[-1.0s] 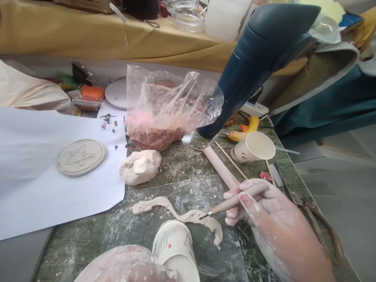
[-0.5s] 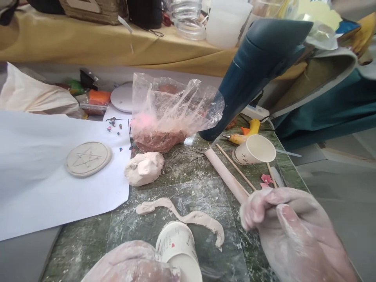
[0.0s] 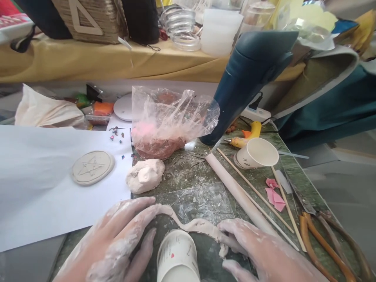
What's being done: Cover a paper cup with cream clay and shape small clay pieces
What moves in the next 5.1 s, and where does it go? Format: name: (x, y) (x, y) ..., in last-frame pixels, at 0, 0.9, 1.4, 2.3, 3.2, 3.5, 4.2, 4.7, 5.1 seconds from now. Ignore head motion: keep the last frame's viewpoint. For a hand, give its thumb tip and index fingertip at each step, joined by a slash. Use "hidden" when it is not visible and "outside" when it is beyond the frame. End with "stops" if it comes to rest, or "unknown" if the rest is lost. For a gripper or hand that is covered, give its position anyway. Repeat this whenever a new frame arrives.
gray clay sculpting tool: hidden hidden (212, 211) (211, 224) (211, 219) (209, 224) (208, 228) (214, 229) (218, 234)
cream clay strip: (185, 226) (185, 219) (185, 216) (187, 213) (188, 213) (189, 213) (189, 213) (189, 208) (185, 207)
white paper cup: (177, 260) (177, 260) (177, 260) (177, 260) (177, 260) (177, 260) (177, 260) (177, 260) (175, 278)
left hand: (149, 237)/(159, 208) (151, 234)/(164, 209) (166, 227)/(167, 215) (176, 220)/(177, 199) (174, 215)/(177, 205) (174, 214)/(178, 208) (177, 216)/(180, 208) (166, 224)/(177, 212) outside/(198, 261)

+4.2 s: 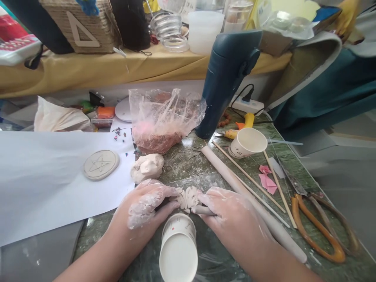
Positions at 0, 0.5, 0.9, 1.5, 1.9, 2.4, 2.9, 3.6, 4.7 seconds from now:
gray clay sculpting tool: (204, 210) (210, 210) (212, 213) (213, 213) (211, 213) (209, 211) (209, 212) (223, 229) outside
white paper cup: (179, 248) (179, 248) (176, 248) (175, 247) (174, 246) (171, 246) (132, 200) (141, 189) (126, 186)
left hand: (177, 201)/(179, 194) (166, 206)/(176, 196) outside/(192, 230) outside/(193, 233) outside/(198, 230) outside/(197, 236) (156, 210)/(143, 187) (150, 228)/(145, 208) (184, 266)/(183, 224)
right hand: (204, 204)/(203, 212) (208, 208)/(202, 200) (216, 212)/(213, 219) (214, 213)/(207, 212) (214, 215)/(206, 210) (211, 215)/(206, 207) (212, 214)/(208, 209) (220, 235)/(211, 230) (303, 269)/(248, 247)

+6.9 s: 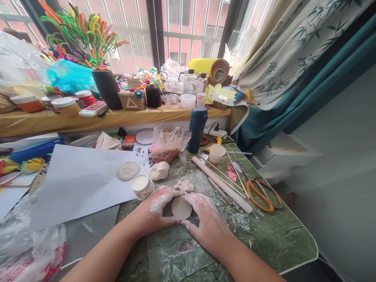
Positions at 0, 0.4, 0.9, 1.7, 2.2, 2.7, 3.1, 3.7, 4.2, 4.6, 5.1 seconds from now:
left hand: (180, 223)/(182, 197) (179, 222)/(181, 198) (179, 222)/(182, 197) (177, 225)/(183, 197) (178, 206)/(179, 197) (177, 201)/(179, 199) (178, 208)/(182, 205) (178, 212)/(182, 206) (176, 207)/(180, 202) (175, 204)/(180, 197) (177, 205)/(181, 200)
right hand: (188, 221)/(185, 199) (188, 221)/(184, 199) (189, 221)/(184, 200) (190, 226)/(184, 198) (188, 221)/(184, 198) (190, 215)/(186, 205) (189, 212)/(188, 212) (185, 213)/(186, 214) (190, 210)/(187, 212) stops

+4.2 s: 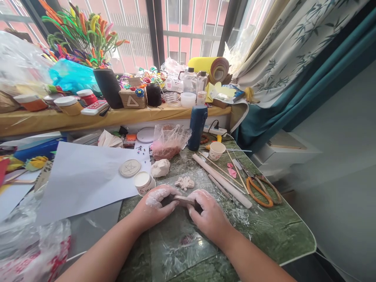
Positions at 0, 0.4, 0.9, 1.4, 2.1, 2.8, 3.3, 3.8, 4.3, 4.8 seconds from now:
right hand: (190, 205)/(188, 207) (191, 204)/(191, 206) (191, 205)/(188, 206) (191, 205)/(187, 203) (188, 206)/(189, 207) (188, 207)/(187, 201) (188, 207)/(186, 205) (188, 208)/(186, 202) (188, 205)/(187, 205) (188, 207)/(185, 198)

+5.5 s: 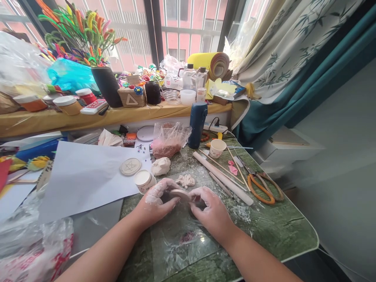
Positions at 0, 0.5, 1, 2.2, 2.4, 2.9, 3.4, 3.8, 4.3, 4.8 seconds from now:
plain cream clay disc: (181, 194) (183, 199) (184, 199) (185, 198) (185, 197) (185, 198) (186, 198) (187, 199) (214, 178) (191, 203)
left hand: (176, 199)/(179, 191) (181, 203)/(183, 197) (180, 202)/(183, 195) (178, 202)/(182, 195) (178, 201)/(182, 197) (178, 198)/(181, 195) (181, 201)/(183, 200) (182, 202)/(185, 200) (174, 189)/(179, 185) (176, 191)/(180, 190)
right hand: (194, 203)/(187, 198) (190, 204)/(189, 204) (186, 205)/(187, 204) (189, 204)/(188, 204) (190, 203)/(188, 205) (190, 203)/(191, 203) (188, 203)/(185, 198) (189, 203)/(186, 201) (218, 179)/(216, 174) (201, 222)/(193, 201)

